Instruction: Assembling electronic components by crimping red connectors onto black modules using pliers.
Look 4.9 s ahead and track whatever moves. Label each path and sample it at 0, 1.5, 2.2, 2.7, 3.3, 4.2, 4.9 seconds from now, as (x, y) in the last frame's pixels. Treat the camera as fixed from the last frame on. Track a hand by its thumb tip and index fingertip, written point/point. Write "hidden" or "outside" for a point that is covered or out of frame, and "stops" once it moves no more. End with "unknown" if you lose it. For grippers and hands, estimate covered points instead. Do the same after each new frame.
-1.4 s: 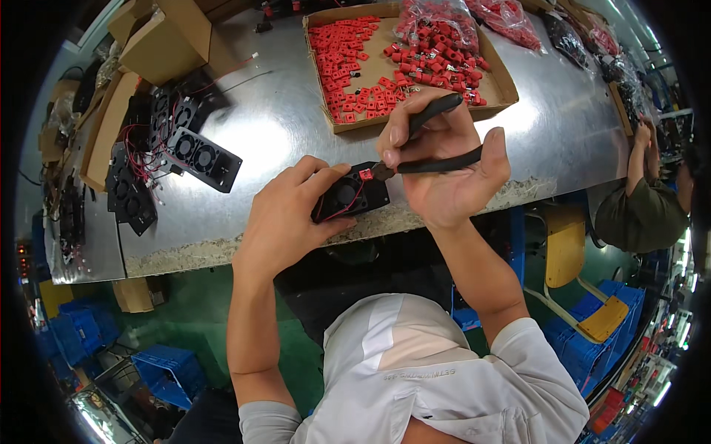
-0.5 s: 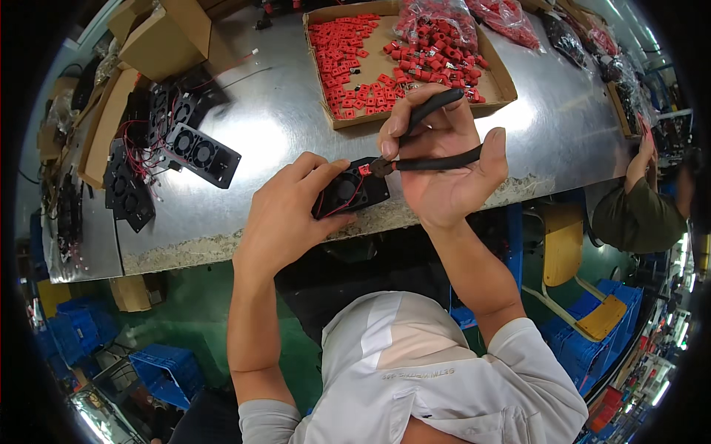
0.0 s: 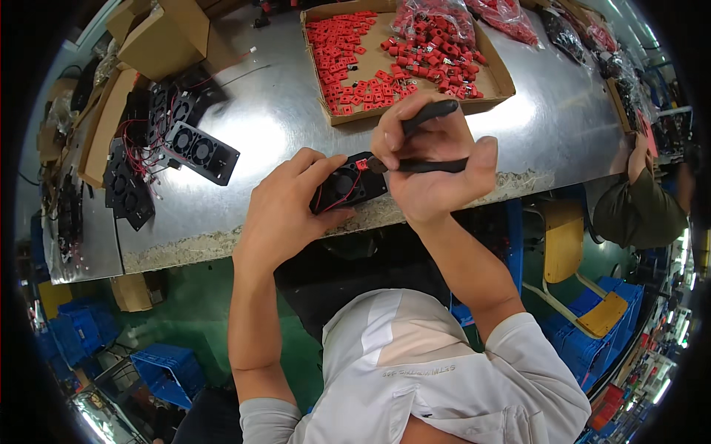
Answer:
black-handled pliers: (409, 164) (406, 157) (402, 154) (402, 154) (404, 161) (477, 191) (421, 139)
black dual-fan module: (344, 185) (347, 184) (346, 185) (345, 184) (344, 180) (337, 167) (348, 178)
left hand: (342, 215)/(341, 160) (343, 214)/(341, 160) (346, 212)/(341, 161) (345, 212)/(341, 161) (343, 210)/(344, 158) (332, 198)/(347, 146) (353, 207)/(346, 153)
right hand: (509, 142)/(397, 103) (513, 124)/(412, 82) (502, 109)/(396, 81) (506, 112)/(394, 77) (520, 140)/(394, 117) (576, 196)/(484, 159) (538, 101)/(415, 61)

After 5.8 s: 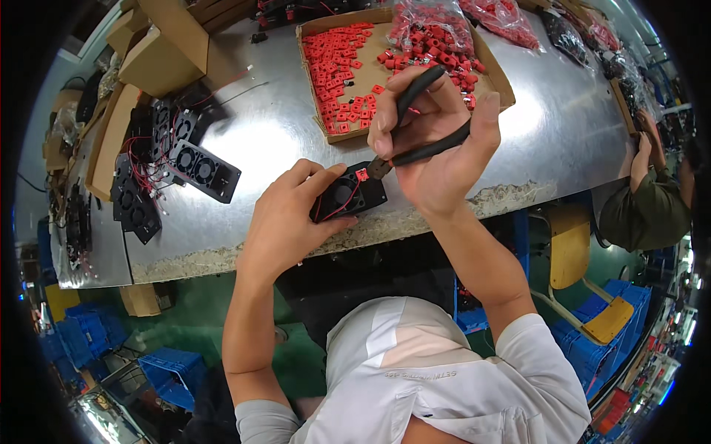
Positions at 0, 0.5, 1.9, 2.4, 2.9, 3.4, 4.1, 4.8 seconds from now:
black-handled pliers: (403, 158) (395, 156) (403, 167) (389, 163) (401, 171) (400, 173) (389, 164) (453, 207)
right hand: (510, 94)/(389, 84) (502, 95)/(377, 85) (510, 103)/(380, 108) (480, 93)/(358, 122) (524, 137)/(393, 97) (512, 146)/(387, 104) (462, 80)/(368, 95) (569, 205)/(473, 141)

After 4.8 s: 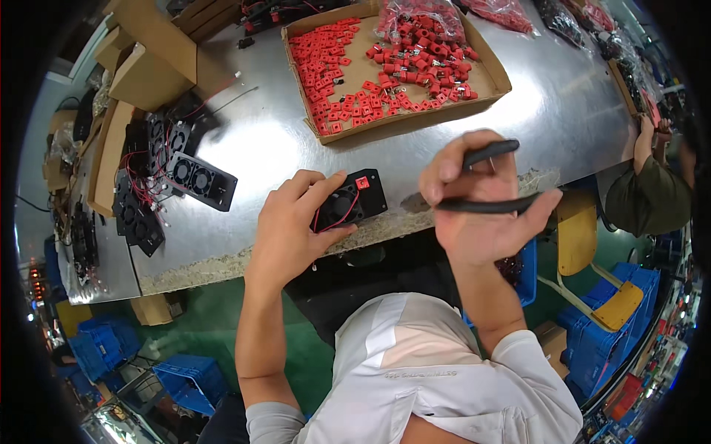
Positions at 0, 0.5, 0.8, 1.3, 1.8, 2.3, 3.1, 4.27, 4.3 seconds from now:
black-handled pliers: (449, 204) (399, 171) (394, 167) (383, 169) (379, 169) (371, 166) (355, 152) (403, 172) (403, 173)
left hand: (342, 231)/(341, 175) (349, 230)/(344, 179) (350, 229)/(344, 178) (356, 231)/(346, 180) (357, 230)/(345, 179) (355, 229)/(345, 179) (331, 214)/(347, 167) (354, 229)/(352, 176) (354, 229)/(351, 177)
right hand: (571, 196)/(466, 134) (518, 115)/(377, 97) (504, 105)/(365, 92) (484, 106)/(360, 94) (477, 105)/(360, 93) (443, 90)/(346, 109) (479, 124)/(324, 147) (511, 119)/(369, 109) (508, 120)/(366, 112)

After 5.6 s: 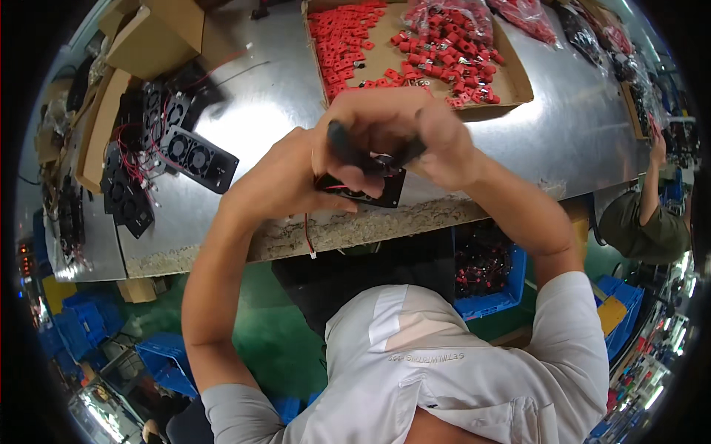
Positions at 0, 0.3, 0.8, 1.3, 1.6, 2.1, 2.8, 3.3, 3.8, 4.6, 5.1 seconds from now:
black-handled pliers: (383, 163) (484, 203) (462, 196) (438, 183) (435, 185) (431, 181) (438, 164) (430, 165) (479, 177) (491, 154) (491, 154)
black dual-fan module: (354, 189) (365, 184) (376, 204) (376, 204) (375, 204) (376, 211) (377, 205) (376, 204) (372, 193) (581, 138) (639, 136)
left hand: (349, 211)/(369, 169) (353, 213)/(373, 156) (372, 222)/(367, 163) (372, 219)/(365, 163) (371, 219)/(365, 162) (375, 221)/(370, 166) (371, 216)/(368, 162) (373, 217)/(369, 162) (367, 218)/(360, 162) (515, 219)/(538, 150) (535, 193)/(560, 204)
right hand: (479, 97)/(326, 164) (613, 206)/(525, 147) (591, 209)/(483, 124) (565, 202)/(453, 119) (562, 203)/(445, 120) (559, 171)/(427, 113) (580, 164)/(446, 79) (559, 154)/(415, 86) (585, 236)/(488, 108) (580, 133)/(568, 127) (519, 45)/(515, 35)

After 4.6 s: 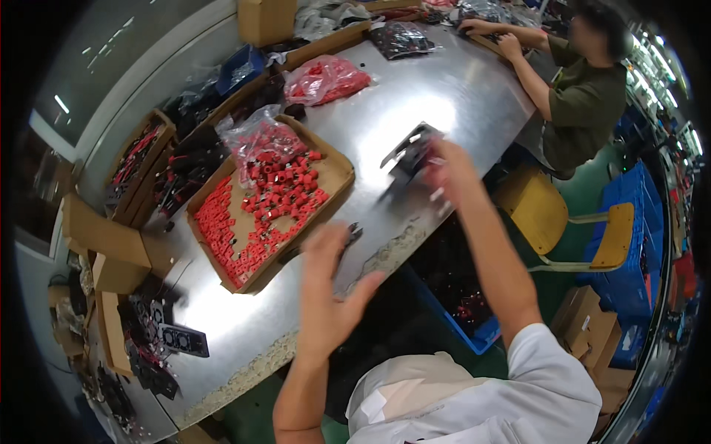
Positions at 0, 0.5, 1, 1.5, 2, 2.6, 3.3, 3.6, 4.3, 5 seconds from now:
black dual-fan module: (410, 159) (470, 87) (470, 87) hidden hidden hidden hidden hidden hidden hidden
black dual-fan module: (182, 340) (182, 340) (182, 340) (190, 331) (194, 323) (248, 349) (248, 347) (245, 355) (251, 346) (249, 357)
red terminal connector: hidden hidden (310, 134) (306, 332) (239, 329) (274, 302) (270, 345) (266, 352) (263, 324) (256, 331)
left hand: (382, 280)/(350, 224) (413, 234)/(449, 219) (437, 316)/(456, 303) (178, 342)/(170, 317) (166, 333)/(183, 313) (261, 353)/(207, 300) (264, 352)/(240, 320) (241, 350)/(234, 318) (243, 339)/(226, 309) (259, 375)/(241, 325)
right hand: (431, 140)/(422, 144) (326, 128)/(322, 120) (311, 137)/(305, 123) (313, 336)/(295, 329) (251, 332)/(229, 323) (282, 312)/(263, 300) (281, 338)/(260, 336) (273, 355)/(254, 349) (267, 336)/(256, 317) (269, 337)/(253, 325)

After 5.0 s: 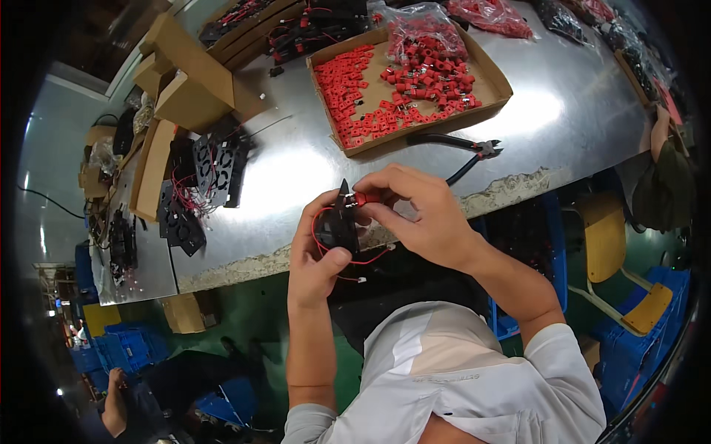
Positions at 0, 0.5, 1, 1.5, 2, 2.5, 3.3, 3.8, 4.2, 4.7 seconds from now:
black dual-fan module: (338, 228) (353, 244) (360, 238) (364, 206) (365, 214) (359, 217) (365, 214) stops
red terminal connector: (361, 200) (382, 216) (382, 213) (377, 189) (377, 192) (373, 194) (377, 194) stops
left hand: (343, 253)/(334, 191) (376, 283)/(353, 208) (384, 273)/(357, 203) (366, 230)/(361, 185) (366, 236)/(360, 188) stops
right hand: (373, 212)/(361, 192) (387, 229)/(383, 204) (386, 225)/(379, 202) (385, 196)/(378, 179) (387, 199)/(384, 184) (385, 211)/(379, 195) (386, 201)/(383, 186) (387, 200)/(383, 185) (383, 125)/(385, 111) (385, 108)/(389, 98)

